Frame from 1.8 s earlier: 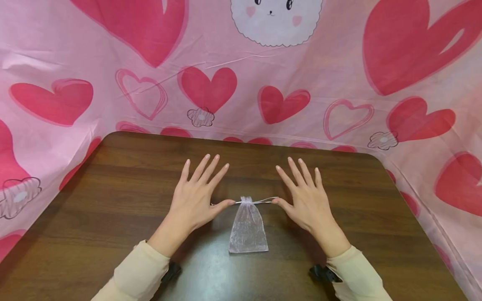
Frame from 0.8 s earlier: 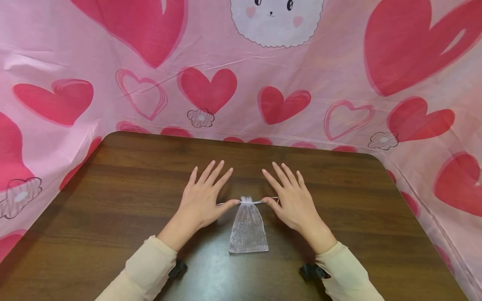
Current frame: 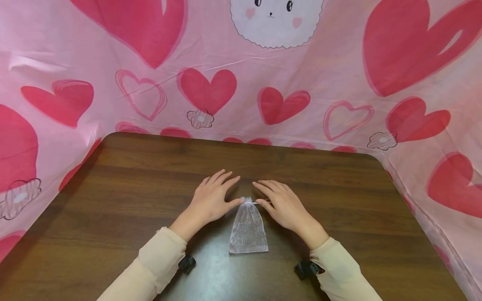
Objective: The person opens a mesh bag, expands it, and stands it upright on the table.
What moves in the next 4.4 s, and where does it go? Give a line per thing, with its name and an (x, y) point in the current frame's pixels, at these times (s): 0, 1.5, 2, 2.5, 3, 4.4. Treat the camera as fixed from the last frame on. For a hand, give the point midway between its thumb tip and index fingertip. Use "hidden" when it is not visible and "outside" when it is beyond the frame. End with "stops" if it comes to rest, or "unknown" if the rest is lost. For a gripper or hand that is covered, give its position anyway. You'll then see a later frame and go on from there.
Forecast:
left hand: (241, 190) (247, 205) (245, 203) (246, 202) (247, 208) (236, 208)
right hand: (255, 194) (253, 207) (255, 198) (257, 202) (257, 204) (268, 207)

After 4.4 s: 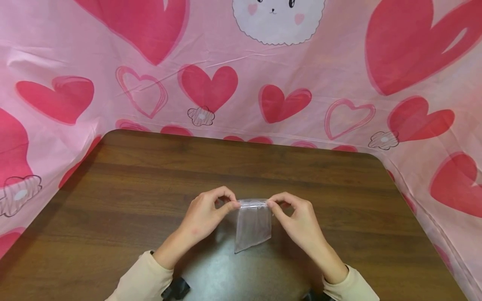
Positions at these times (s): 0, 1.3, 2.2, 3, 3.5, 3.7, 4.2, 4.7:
sheer white mesh drawstring bag: (254, 224) (258, 225) (253, 224) (247, 220) (249, 216) (249, 212) stops

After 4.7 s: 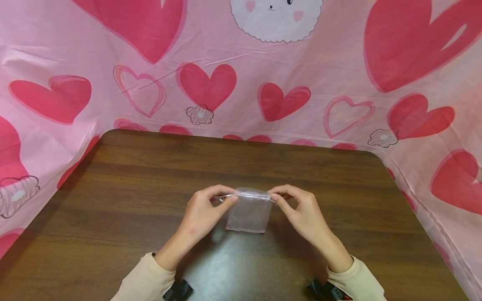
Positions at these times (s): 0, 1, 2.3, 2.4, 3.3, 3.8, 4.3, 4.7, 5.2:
sheer white mesh drawstring bag: (250, 212) (249, 214) (256, 208) (256, 208) (253, 203) (253, 195) (248, 191) (249, 191) (255, 194)

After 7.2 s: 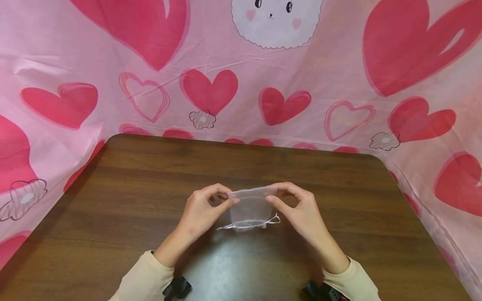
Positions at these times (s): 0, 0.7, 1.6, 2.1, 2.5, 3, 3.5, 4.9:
sheer white mesh drawstring bag: (251, 208) (250, 211) (250, 216) (246, 210) (246, 201) (244, 199) (253, 202) (247, 207)
left hand: (235, 201) (243, 200) (249, 206) (242, 205) (242, 198) (247, 201) stops
right hand: (268, 196) (261, 199) (253, 206) (261, 196) (258, 198) (253, 201) (259, 201) (253, 203)

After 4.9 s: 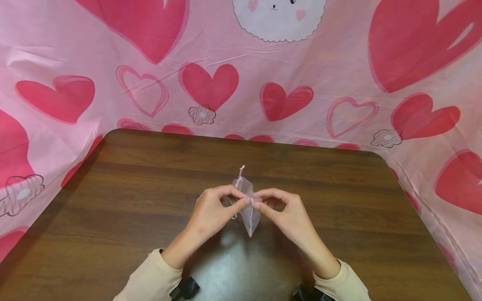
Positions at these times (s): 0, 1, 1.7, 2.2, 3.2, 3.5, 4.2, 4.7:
left hand: (249, 201) (247, 202) (252, 200) (249, 201) (241, 193) (240, 193) (240, 192) (249, 202)

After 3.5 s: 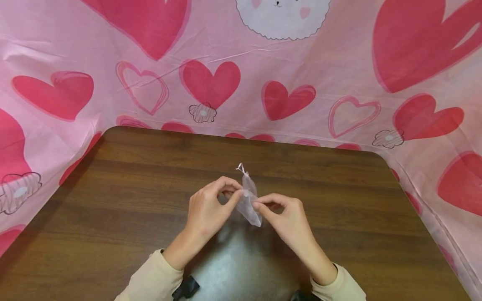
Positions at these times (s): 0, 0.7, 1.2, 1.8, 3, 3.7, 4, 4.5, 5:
sheer white mesh drawstring bag: (249, 201) (249, 198) (248, 209) (248, 214) (246, 210) (247, 215) (247, 218) (243, 210) (245, 209)
left hand: (241, 193) (241, 192) (250, 202) (245, 205) (245, 205) (247, 209) (249, 216) (243, 208) (244, 204)
right hand: (254, 205) (258, 203) (255, 210) (249, 209) (258, 209) (258, 212) (259, 216) (253, 210) (257, 208)

